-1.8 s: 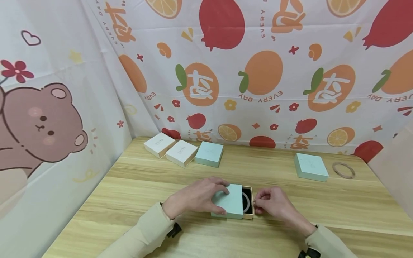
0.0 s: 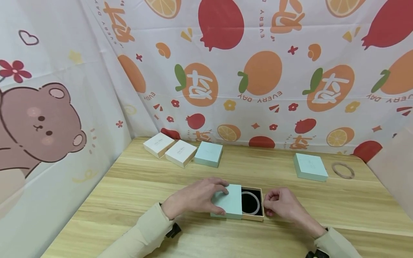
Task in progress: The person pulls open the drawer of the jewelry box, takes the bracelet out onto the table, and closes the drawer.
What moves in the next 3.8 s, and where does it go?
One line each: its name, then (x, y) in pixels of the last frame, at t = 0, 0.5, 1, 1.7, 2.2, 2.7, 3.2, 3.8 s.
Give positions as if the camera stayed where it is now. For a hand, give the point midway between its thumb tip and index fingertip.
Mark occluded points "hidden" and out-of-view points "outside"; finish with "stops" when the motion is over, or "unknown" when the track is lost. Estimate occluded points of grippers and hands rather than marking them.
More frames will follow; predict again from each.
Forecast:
pale translucent bracelet: (250, 203) (250, 203) (250, 203) (269, 185) (279, 182) (279, 178) (278, 171) (281, 166)
right hand: (254, 206) (254, 199) (246, 201) (267, 182) (272, 178) (273, 180) (270, 179) (272, 173)

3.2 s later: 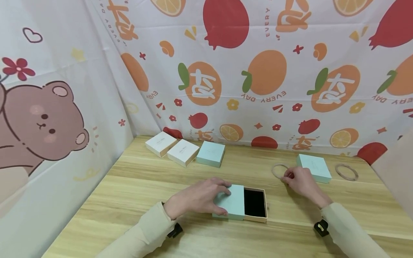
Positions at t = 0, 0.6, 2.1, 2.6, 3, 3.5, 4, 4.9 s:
right hand: (273, 180) (274, 174) (253, 203) (250, 203) (248, 202) (247, 202) (244, 201) (237, 203)

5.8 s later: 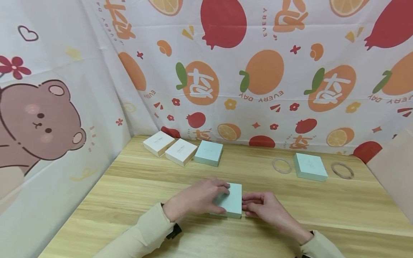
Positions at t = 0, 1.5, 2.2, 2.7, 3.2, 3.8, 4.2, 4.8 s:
mint green jewelry box: (226, 200) (256, 163) (259, 160) stops
mint green jewelry box: (209, 153) (209, 153) (209, 153) (209, 153) (210, 153) (213, 164) (212, 176) (208, 189)
left hand: (216, 204) (246, 166) (251, 164) (229, 155) (200, 164) (200, 178) (196, 189) (194, 198)
right hand: (232, 203) (268, 201) (267, 202) (268, 203) (263, 202) (262, 204) (262, 205) (260, 206)

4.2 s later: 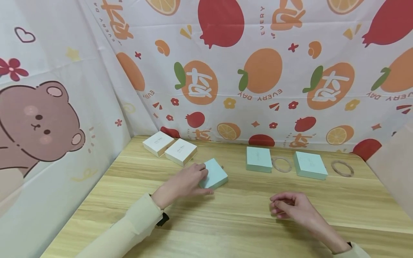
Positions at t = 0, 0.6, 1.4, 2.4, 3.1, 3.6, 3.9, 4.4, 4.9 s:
mint green jewelry box: (211, 175) (208, 188) (208, 194) (210, 202) stops
left hand: (196, 189) (193, 198) (198, 199) (203, 206) stops
right hand: (262, 204) (260, 205) (252, 206) (215, 198) (215, 202) (217, 204) (219, 203) (224, 204) (228, 205)

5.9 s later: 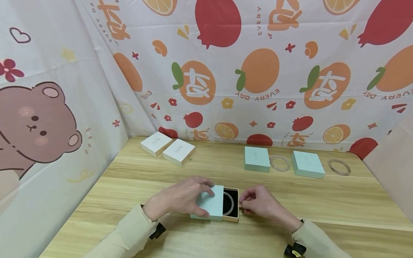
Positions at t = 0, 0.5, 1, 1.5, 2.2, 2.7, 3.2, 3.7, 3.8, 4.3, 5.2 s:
grayish translucent bracelet: (226, 204) (227, 203) (231, 203) (230, 203) (230, 204) (226, 204) (224, 202) (230, 185) (231, 181) (233, 175) (227, 167)
left hand: (200, 208) (200, 208) (200, 207) (200, 207) (200, 207) (194, 208) (190, 207) stops
right hand: (230, 206) (232, 206) (237, 206) (232, 199) (224, 198) (222, 200) (220, 194) (226, 181) (226, 179) (224, 172) (217, 171)

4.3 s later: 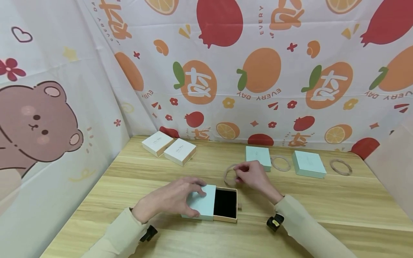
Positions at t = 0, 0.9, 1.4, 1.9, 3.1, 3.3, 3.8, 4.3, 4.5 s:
grayish translucent bracelet: (234, 175) (228, 166) (232, 161) stops
right hand: (225, 172) (218, 171) (220, 169) (223, 168) (228, 202) (228, 201) (224, 200) (221, 201) (220, 201)

